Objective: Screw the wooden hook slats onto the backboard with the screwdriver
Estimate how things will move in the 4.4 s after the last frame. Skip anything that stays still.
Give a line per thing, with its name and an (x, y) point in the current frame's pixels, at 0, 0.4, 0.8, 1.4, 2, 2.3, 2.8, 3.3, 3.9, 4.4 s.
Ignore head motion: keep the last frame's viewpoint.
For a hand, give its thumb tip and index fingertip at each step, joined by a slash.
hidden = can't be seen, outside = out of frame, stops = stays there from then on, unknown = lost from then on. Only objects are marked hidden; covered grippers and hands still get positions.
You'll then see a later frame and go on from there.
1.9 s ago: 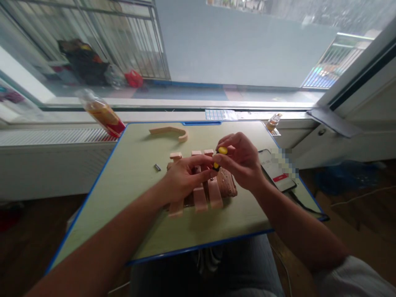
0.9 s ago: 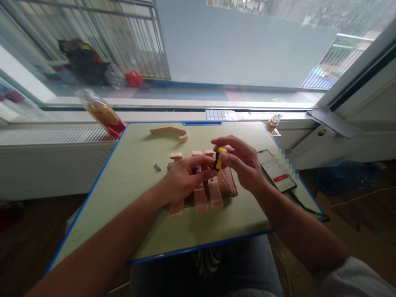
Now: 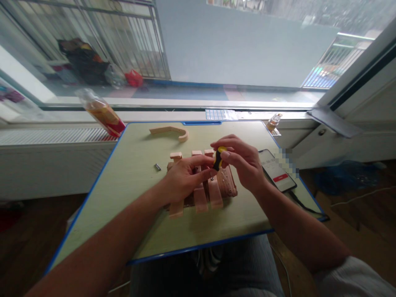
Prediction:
right hand: (221, 155)/(213, 147) (216, 158)/(224, 152) (213, 163)/(228, 155) (215, 160)/(224, 152) (219, 154)/(211, 151) (215, 161)/(225, 155) (225, 151)/(214, 147) (214, 160)/(225, 156) (218, 154)/(212, 150) (212, 163)/(225, 154)

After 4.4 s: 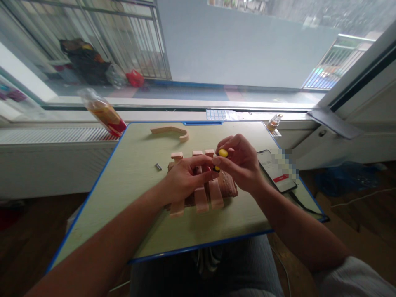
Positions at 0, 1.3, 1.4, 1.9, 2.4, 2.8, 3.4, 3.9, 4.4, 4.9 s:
right hand: (214, 163)/(226, 155) (220, 159)/(212, 151) (221, 158)/(212, 152) (213, 165)/(221, 158) (222, 156)/(215, 150) (215, 161)/(227, 155) (219, 155)/(214, 151) (212, 165)/(224, 157) (215, 163)/(211, 155) (220, 162)/(214, 154)

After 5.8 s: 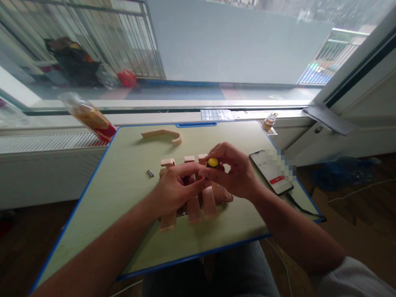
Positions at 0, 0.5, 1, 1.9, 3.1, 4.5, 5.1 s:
yellow and black screwdriver: (212, 165) (207, 162) (204, 165) (213, 164) (237, 137) (225, 153) hidden
wooden hook slat: (163, 133) (163, 133) (163, 133) (163, 133) (163, 133) (163, 132) (198, 120)
left hand: (211, 181)/(214, 176) (211, 176)/(212, 181) (210, 180)/(212, 177) (208, 178)/(213, 176) (210, 188)/(210, 180) (162, 132)/(158, 126) (182, 130)/(179, 133)
right hand: (200, 177)/(211, 166) (199, 176)/(204, 164) (196, 182)/(206, 165) (196, 175)/(216, 169) (232, 145)/(232, 136) (235, 173)/(222, 171) (212, 134)/(218, 115)

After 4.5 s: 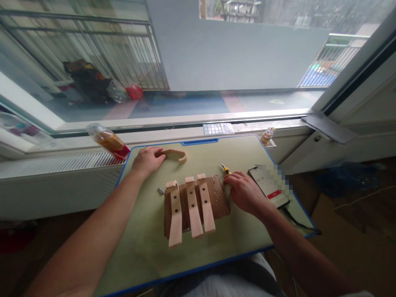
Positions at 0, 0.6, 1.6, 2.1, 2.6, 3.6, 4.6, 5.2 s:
yellow and black screwdriver: (226, 171) hidden hidden hidden (225, 169) (237, 163) (236, 166) (235, 167)
wooden hook slat: (171, 153) (202, 148) (221, 199) stops
small metal screws: (160, 191) (160, 191) (160, 191) (162, 192) (164, 190) hidden (221, 181) (218, 185)
left hand: (171, 154)/(167, 148) (188, 158)/(186, 158) (159, 193)/(163, 186) (160, 193)/(163, 191) (162, 191)/(163, 190) (215, 195)/(218, 195) (219, 187)/(219, 184) (218, 185)/(220, 185)
right hand: (235, 189)/(223, 188) (214, 160)/(218, 143) (216, 177)/(214, 177) (215, 178)/(212, 178) (227, 178)/(221, 170) (236, 168)/(237, 162) (235, 172)/(235, 169) (232, 173)/(233, 172)

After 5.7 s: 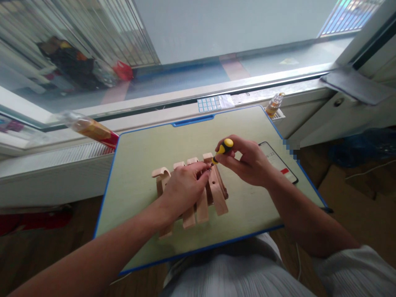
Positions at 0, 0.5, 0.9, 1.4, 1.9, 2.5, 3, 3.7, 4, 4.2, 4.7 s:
yellow and black screwdriver: (222, 150) (218, 153) (211, 156) (208, 155) (210, 154) (210, 154) (211, 150) (211, 152) (211, 152) (211, 151) (204, 152)
left hand: (210, 169)/(213, 174) (209, 171)/(212, 172) (209, 171)/(210, 176) (208, 172)/(207, 175) (208, 174)/(206, 175) (212, 176)/(207, 176) (212, 176)/(207, 172) (211, 177)/(205, 175) (211, 177)/(205, 175) (211, 177)/(207, 172) (209, 177)/(204, 171)
right hand: (218, 158)/(220, 156) (215, 160)/(216, 158) (210, 165)/(211, 164) (206, 164)/(211, 162) (205, 164)/(211, 162) (205, 164)/(212, 162) (206, 160)/(214, 160) (205, 160)/(212, 160) (206, 160)/(213, 161) (206, 159)/(214, 159) (199, 160)/(211, 159)

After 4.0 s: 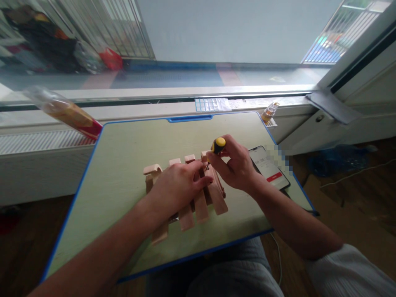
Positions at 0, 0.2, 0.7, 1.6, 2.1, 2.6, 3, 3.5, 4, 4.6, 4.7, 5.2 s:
yellow and black screwdriver: (217, 148) (216, 147) (210, 147) (213, 142) (208, 145) (209, 146) (209, 143) (211, 148) (212, 146) (212, 151) (212, 149) (209, 152)
left hand: (210, 176)/(203, 174) (210, 177)/(205, 171) (208, 176)/(202, 170) (217, 145)/(218, 141) (209, 143)/(217, 137) (210, 141)/(212, 139) (216, 146)/(217, 135) (211, 146)/(216, 143) (215, 148)/(213, 143) (212, 153)/(221, 146) (215, 153)/(217, 145) (209, 146)/(213, 143)
right hand: (211, 156)/(218, 157) (210, 155)/(219, 156) (204, 156)/(217, 155) (205, 158)/(209, 153) (204, 162)/(204, 156) (206, 163)/(205, 151) (206, 162)/(208, 155) (208, 163)/(206, 153) (204, 165)/(211, 154) (206, 165)/(210, 160) (205, 165)/(211, 161) (207, 164)/(205, 155)

